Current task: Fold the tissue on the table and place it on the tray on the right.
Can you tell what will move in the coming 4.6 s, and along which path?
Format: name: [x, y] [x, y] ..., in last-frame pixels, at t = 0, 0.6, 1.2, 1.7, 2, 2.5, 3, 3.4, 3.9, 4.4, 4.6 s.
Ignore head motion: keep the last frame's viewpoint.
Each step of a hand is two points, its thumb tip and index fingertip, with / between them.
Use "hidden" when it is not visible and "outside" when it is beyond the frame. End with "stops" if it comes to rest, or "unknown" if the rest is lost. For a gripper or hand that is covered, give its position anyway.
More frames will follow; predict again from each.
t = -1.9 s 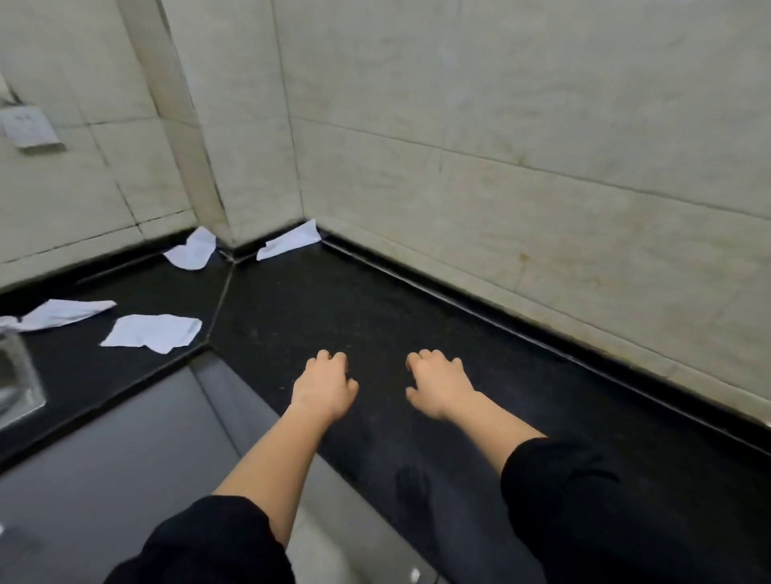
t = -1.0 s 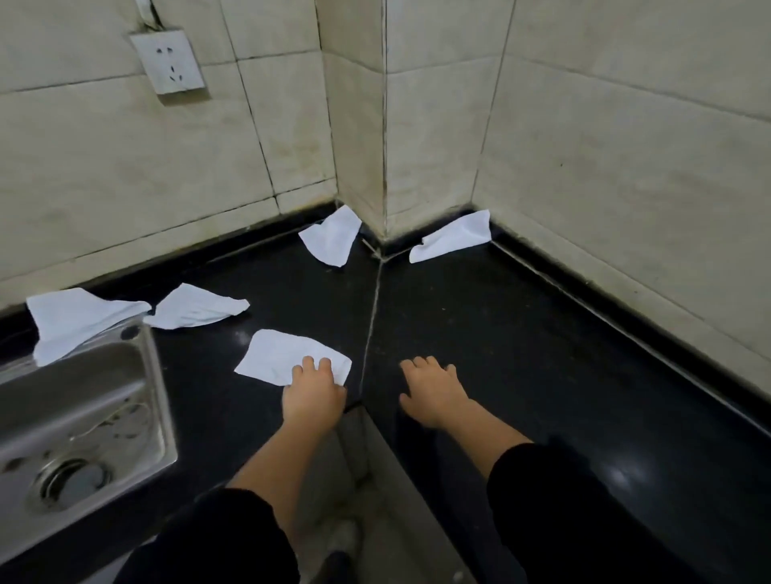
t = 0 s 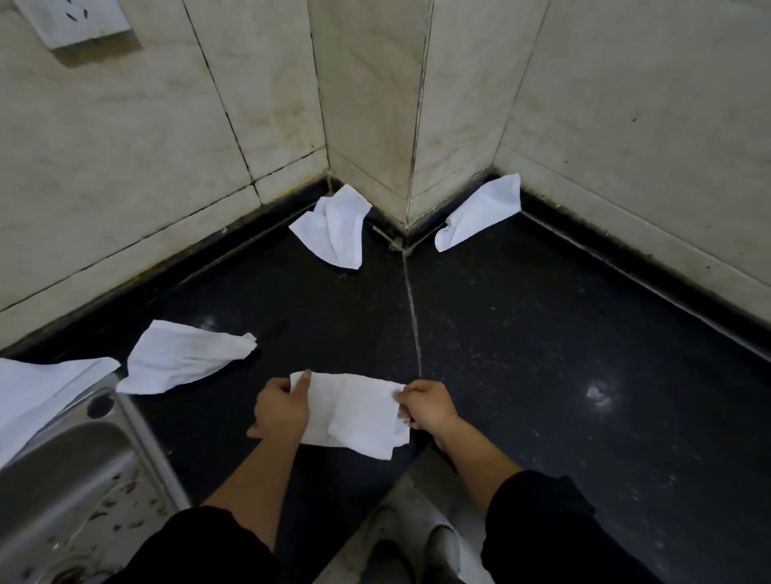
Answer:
white tissue: [352, 413] [496, 336] [556, 395] [538, 423] [542, 411] [543, 391] [533, 384] stops
left hand: [304, 373]/[296, 389] [431, 303]/[417, 295] [484, 382]/[495, 359] [488, 437]/[471, 424] [494, 418]/[494, 407] [502, 371]/[498, 376] [487, 348]/[480, 350] [481, 349]/[473, 352] [494, 374]/[473, 372] [484, 386]/[468, 361] [486, 386]/[480, 354]
right hand: [396, 394]/[399, 402] [578, 330]/[577, 331] [637, 401]/[636, 412] [612, 490]/[627, 487] [634, 463]/[619, 450] [622, 402]/[616, 406] [605, 379]/[604, 381] [602, 378]/[606, 387] [599, 397]/[618, 412] [593, 415]/[615, 418] [593, 417]/[603, 422]

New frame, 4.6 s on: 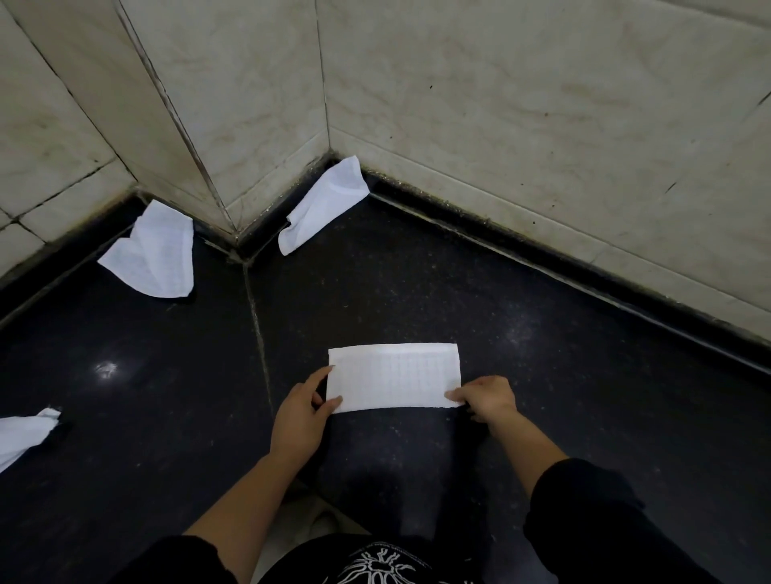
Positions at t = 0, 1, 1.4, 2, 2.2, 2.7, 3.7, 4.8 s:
white tissue: [394, 377] [358, 377] [360, 373] [363, 378] [363, 378] [364, 378] [364, 360] [724, 507]
left hand: [338, 394]/[330, 362] [331, 387]/[326, 362] [322, 383]/[327, 360] [341, 386]/[322, 358] [339, 389]/[323, 359] [340, 387]/[325, 357] [340, 359]/[351, 377] [745, 512]/[761, 488]
right hand: [447, 396]/[458, 398] [353, 379]/[356, 378] [346, 383]/[338, 384] [393, 406]/[399, 394] [383, 405]/[397, 403] [398, 402]/[400, 401] [373, 352]/[374, 341] outside

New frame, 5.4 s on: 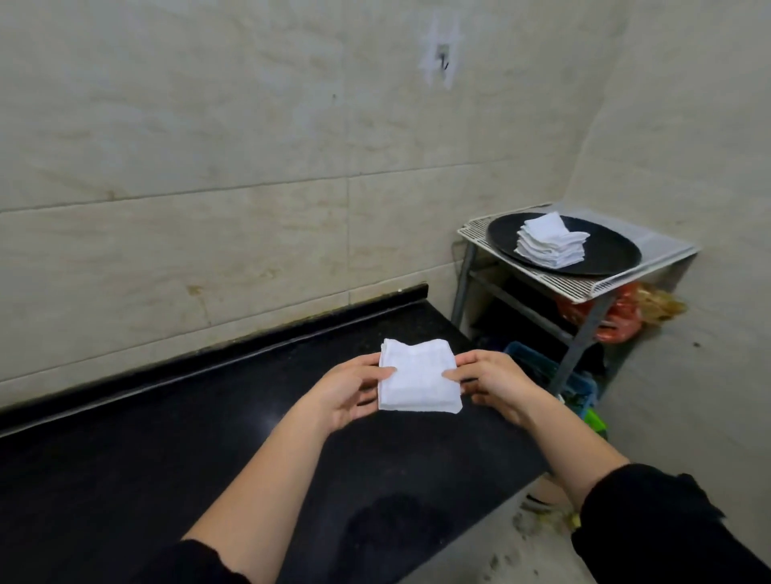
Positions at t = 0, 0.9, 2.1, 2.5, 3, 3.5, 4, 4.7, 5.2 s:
white tissue: [418, 377] [552, 234] [530, 235] [532, 234] [532, 234] hidden hidden hidden hidden
left hand: [394, 374]/[395, 356] [547, 221]/[548, 213] [546, 233]/[535, 229] [502, 219]/[496, 216] [373, 332]/[365, 335] [119, 556]/[101, 564] outside outside outside
right hand: [444, 376]/[444, 368] [583, 217]/[579, 214] [571, 223]/[565, 219] [538, 202]/[534, 198] [409, 311]/[396, 305] [198, 466]/[178, 451] outside outside outside

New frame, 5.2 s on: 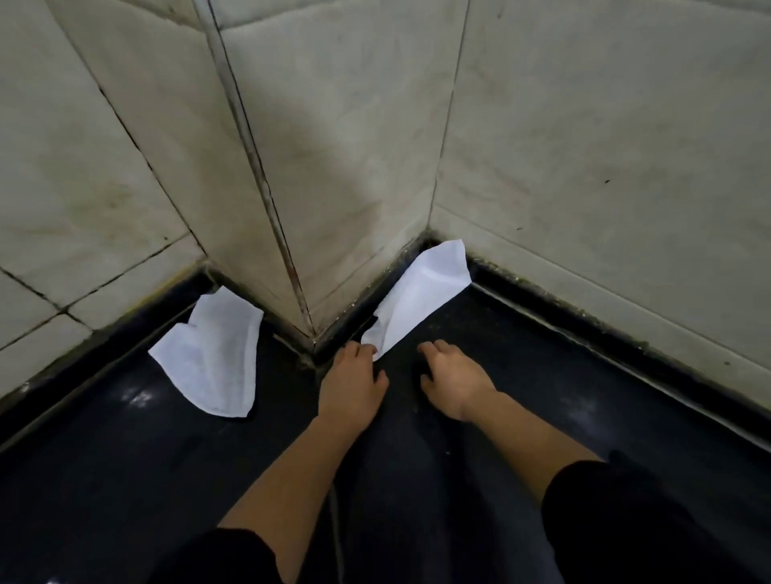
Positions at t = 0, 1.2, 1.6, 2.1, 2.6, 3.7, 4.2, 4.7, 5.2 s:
white tissue: [419, 294] [477, 391] [596, 422] [723, 488] outside outside outside outside outside
left hand: [382, 364]/[374, 343] [428, 394]/[430, 394] [528, 401]/[538, 393] [653, 539]/[657, 533] outside outside/[559, 578] [543, 565]/[538, 545] outside outside
right hand: [423, 372]/[420, 344] [557, 385]/[552, 376] [750, 397]/[748, 391] outside outside outside outside outside outside

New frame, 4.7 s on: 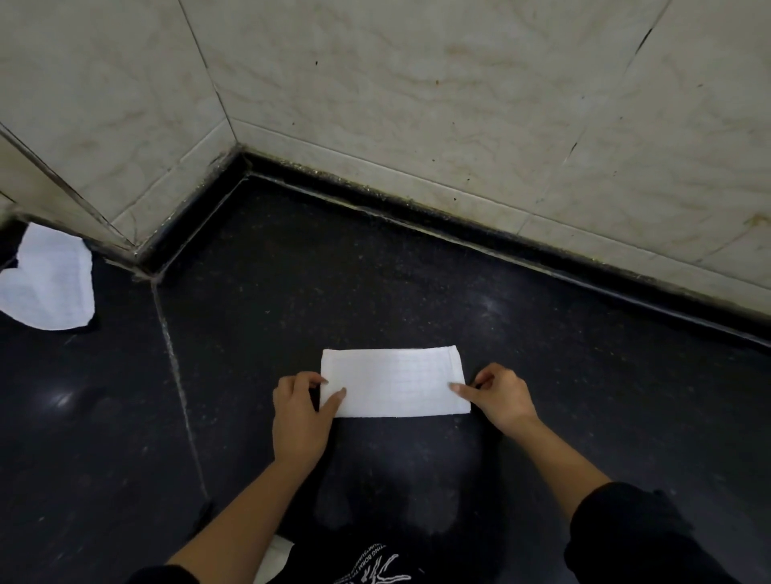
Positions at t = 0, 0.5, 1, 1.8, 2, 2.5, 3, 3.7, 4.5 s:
white tissue: [395, 383] [392, 384] [388, 384] [352, 379] stops
left hand: [341, 388]/[324, 380] [336, 401]/[325, 394] [323, 393]/[323, 394] [317, 390]/[315, 385] [307, 386]/[317, 387] [327, 390]/[317, 387] [322, 390]/[315, 386] [321, 388]/[315, 385] [323, 411]/[317, 389]
right hand: [451, 385]/[475, 385] [452, 402]/[465, 404] [441, 376]/[448, 376] [331, 384]/[335, 387] [329, 389]/[329, 389] [378, 390]/[371, 389] [376, 415]/[395, 408] [389, 414]/[403, 415] [372, 377]/[381, 380]

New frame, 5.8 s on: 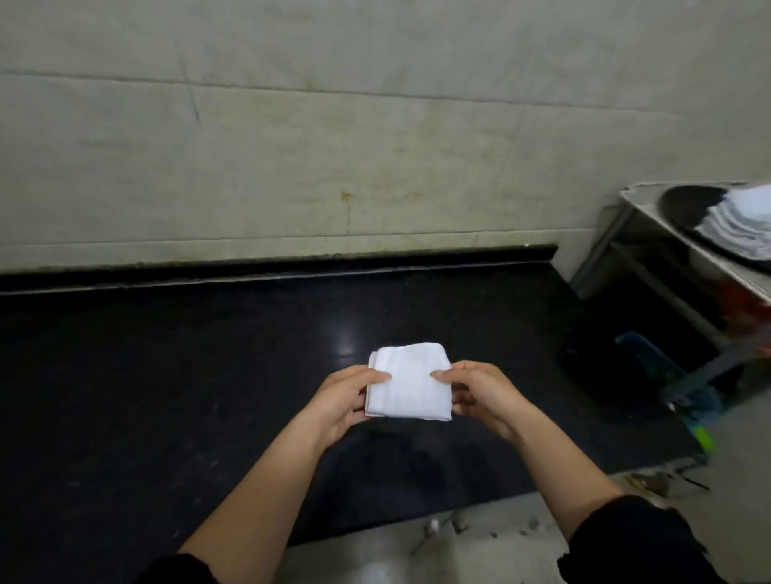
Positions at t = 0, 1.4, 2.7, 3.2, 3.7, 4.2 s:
white tissue: [410, 382] outside outside outside hidden hidden
left hand: [390, 378]/[391, 372] outside outside [715, 188]/[704, 186] [468, 329]/[452, 322] [148, 512]/[121, 511]
right hand: [432, 377]/[440, 379] outside outside [755, 170]/[762, 166] [502, 299]/[495, 289] [197, 452]/[183, 425]

